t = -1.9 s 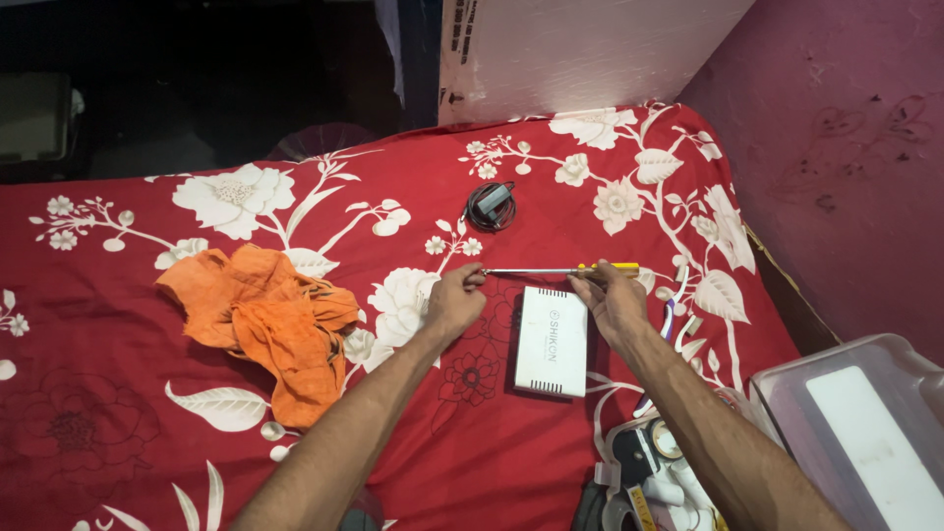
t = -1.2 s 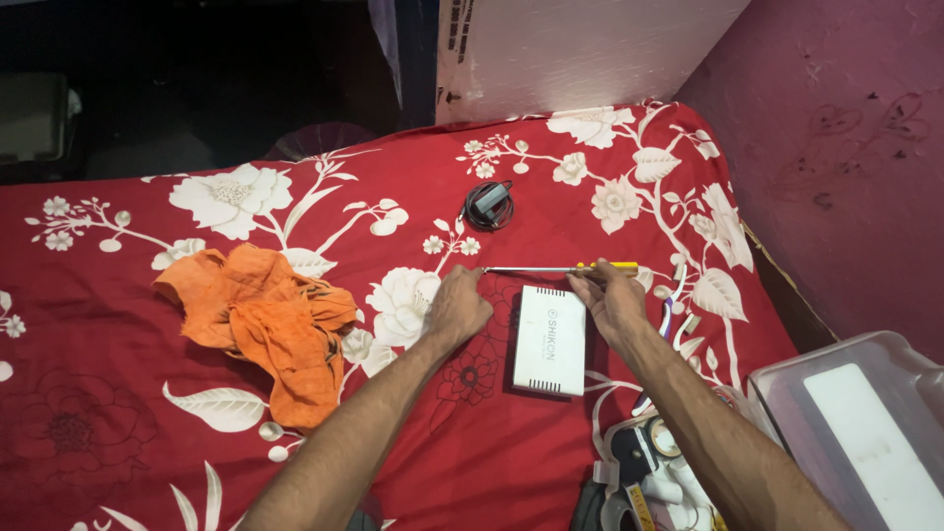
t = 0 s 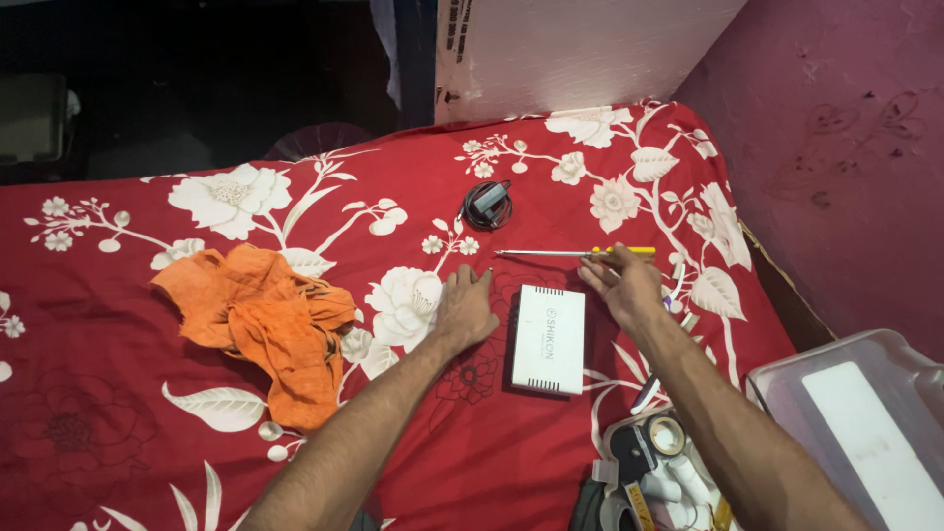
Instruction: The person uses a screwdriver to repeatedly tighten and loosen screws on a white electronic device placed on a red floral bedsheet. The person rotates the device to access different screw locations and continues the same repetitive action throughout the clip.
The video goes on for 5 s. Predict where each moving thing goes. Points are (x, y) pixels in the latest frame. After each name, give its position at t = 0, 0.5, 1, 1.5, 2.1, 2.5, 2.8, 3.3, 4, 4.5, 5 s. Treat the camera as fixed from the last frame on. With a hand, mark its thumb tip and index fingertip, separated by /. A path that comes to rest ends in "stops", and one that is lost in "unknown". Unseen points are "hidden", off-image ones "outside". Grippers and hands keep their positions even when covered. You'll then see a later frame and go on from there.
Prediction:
white electronic device box: (547, 341) (547, 341) (547, 341) (547, 341) (547, 341) (547, 341) (547, 341) (547, 341) (551, 338) (562, 294) (544, 264)
left hand: (484, 317)/(485, 273) (470, 263)/(474, 257) (478, 260)/(481, 258) (470, 250)/(475, 252) (473, 247)/(476, 249) (473, 248)/(478, 249) (470, 239)/(487, 249) (526, 351)/(510, 361) (543, 344)/(514, 333) (531, 276)/(532, 270) (506, 241)/(517, 251)
right hand: (618, 248)/(607, 250) (619, 243)/(606, 249) (614, 239)/(597, 248) (614, 238)/(597, 248) (614, 239)/(598, 245) (618, 236)/(600, 246) (626, 245)/(606, 253) (635, 251)/(615, 259) (627, 263)/(608, 269) (640, 240)/(615, 248) (621, 234)/(600, 241)

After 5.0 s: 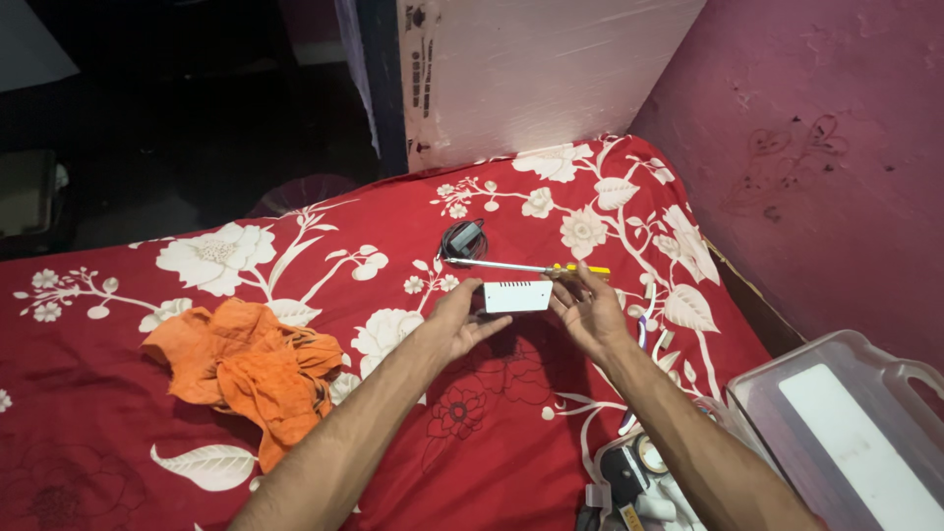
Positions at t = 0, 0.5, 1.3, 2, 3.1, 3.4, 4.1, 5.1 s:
yellow-handled screwdriver: (543, 268) (544, 261) (593, 258) (604, 247) (583, 244) (585, 243) (588, 272) (544, 273)
left hand: (478, 277)/(490, 286) (498, 312)/(484, 269) (502, 307)/(489, 273) (505, 302)/(496, 267) (516, 299)/(507, 268) (511, 301)/(501, 269) (504, 301)/(490, 263) (498, 298)/(476, 266)
right hand: (583, 262)/(565, 270) (584, 257)/(570, 263) (635, 237)/(623, 244) (642, 223)/(629, 229) (608, 225)/(607, 218) (616, 222)/(611, 219) (625, 256)/(617, 268) (576, 254)/(566, 269)

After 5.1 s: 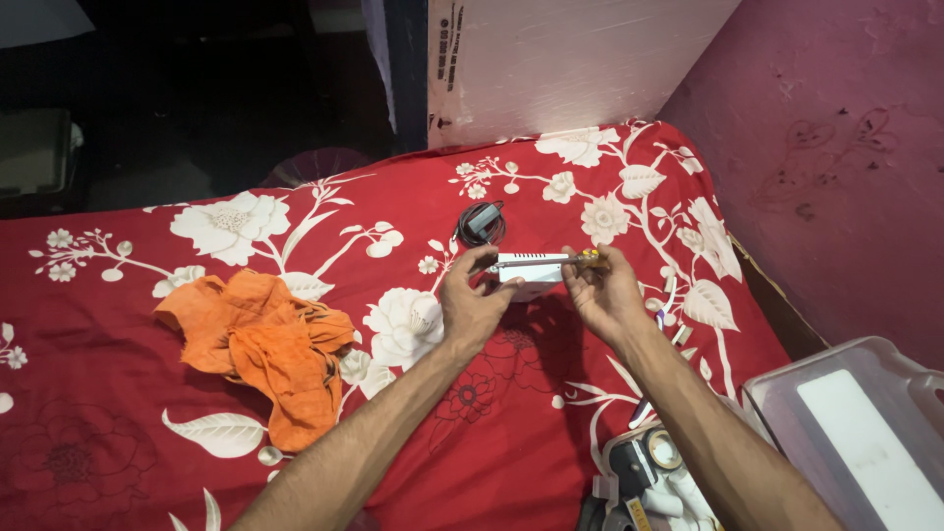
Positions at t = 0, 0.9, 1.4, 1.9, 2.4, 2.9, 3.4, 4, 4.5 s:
yellow-handled screwdriver: (568, 260) (592, 257) (603, 259) stops
left hand: (520, 283)/(499, 249) (524, 271)/(513, 237) (520, 258)/(515, 249) (519, 255)/(516, 254) (504, 246)/(507, 247) (503, 243)/(507, 245) (502, 240)/(506, 244) stops
right hand: (602, 243)/(590, 257) (634, 249)/(623, 259) (642, 254)/(632, 261) (647, 254)/(636, 261) (645, 255)/(635, 263) (638, 258)/(629, 265) (638, 256)/(627, 265) (638, 251)/(636, 265) (629, 252)/(631, 265)

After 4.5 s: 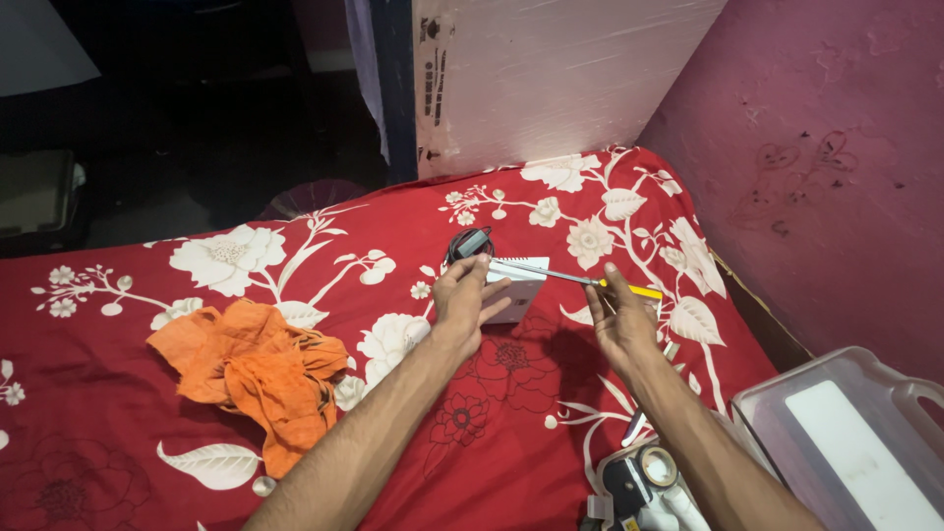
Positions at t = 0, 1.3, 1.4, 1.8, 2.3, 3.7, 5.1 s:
yellow-handled screwdriver: (587, 280) (617, 244) (614, 244) (612, 242) (610, 243) (606, 241) (616, 253)
white electronic device box: (516, 286) (533, 289) stops
left hand: (483, 260)/(491, 258) (514, 303)/(508, 266) (515, 303)/(508, 265) (514, 304)/(509, 267) (516, 304)/(508, 267) (518, 298)/(502, 259) (505, 281)/(508, 274)
right hand: (611, 269)/(614, 282) (628, 221)/(664, 206) (626, 222)/(662, 207) (623, 222)/(660, 206) (617, 224)/(654, 207) (612, 213)/(654, 209) (636, 225)/(651, 236)

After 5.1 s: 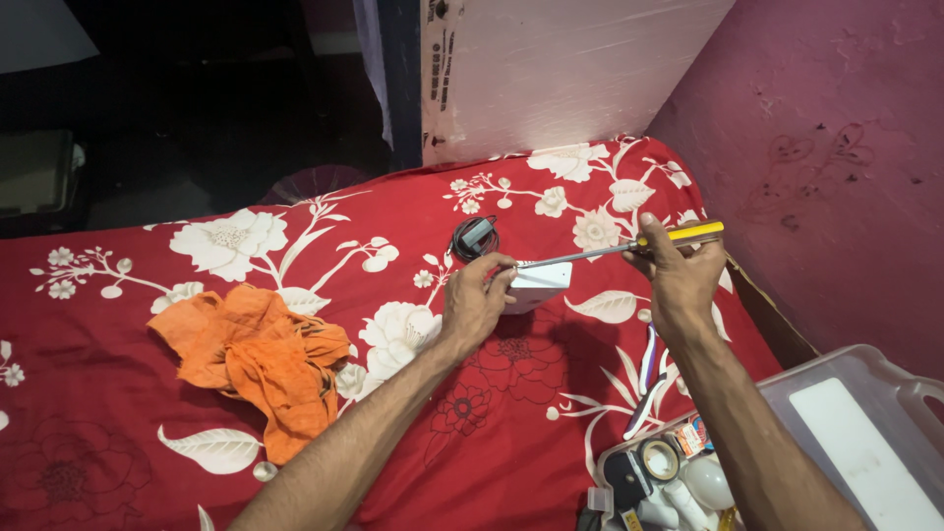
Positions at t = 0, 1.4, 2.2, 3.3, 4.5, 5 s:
yellow-handled screwdriver: (627, 245) (619, 255) (611, 251) (612, 230) (607, 226) (587, 226)
left hand: (512, 271)/(515, 264) (523, 284)/(507, 255) (510, 286)/(497, 254) (514, 288)/(504, 257) stops
right hand: (648, 216)/(663, 228) (632, 252)/(644, 254) (616, 246)/(634, 242) (608, 224)/(642, 205) (600, 222)/(632, 202) (571, 228)/(614, 195)

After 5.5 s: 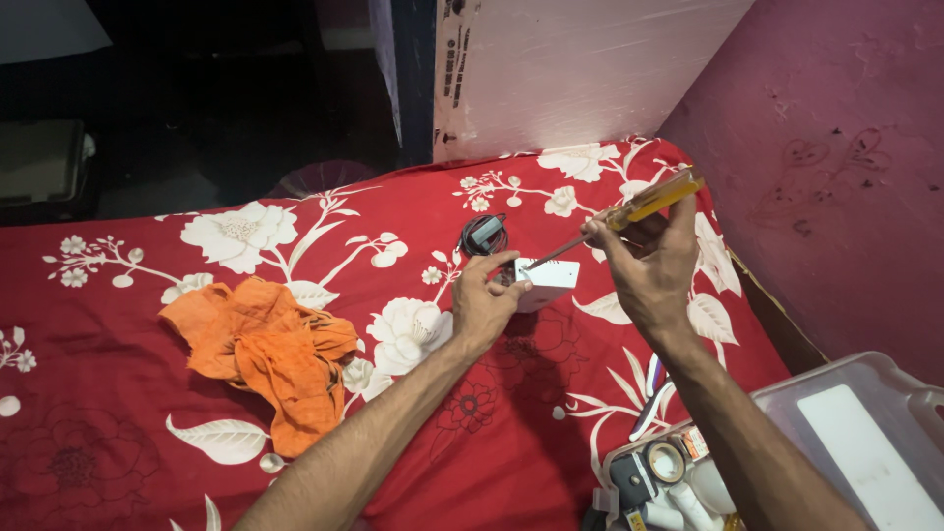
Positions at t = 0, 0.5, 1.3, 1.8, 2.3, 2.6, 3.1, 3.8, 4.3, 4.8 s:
right hand: (599, 221)/(642, 194) (595, 221)/(640, 190) (593, 219)/(640, 186) (597, 217)/(642, 188) (595, 217)/(640, 191) (603, 216)/(649, 187) (616, 219)/(665, 186) (617, 217)/(665, 189) (619, 219)/(653, 204) (623, 223)/(650, 212)

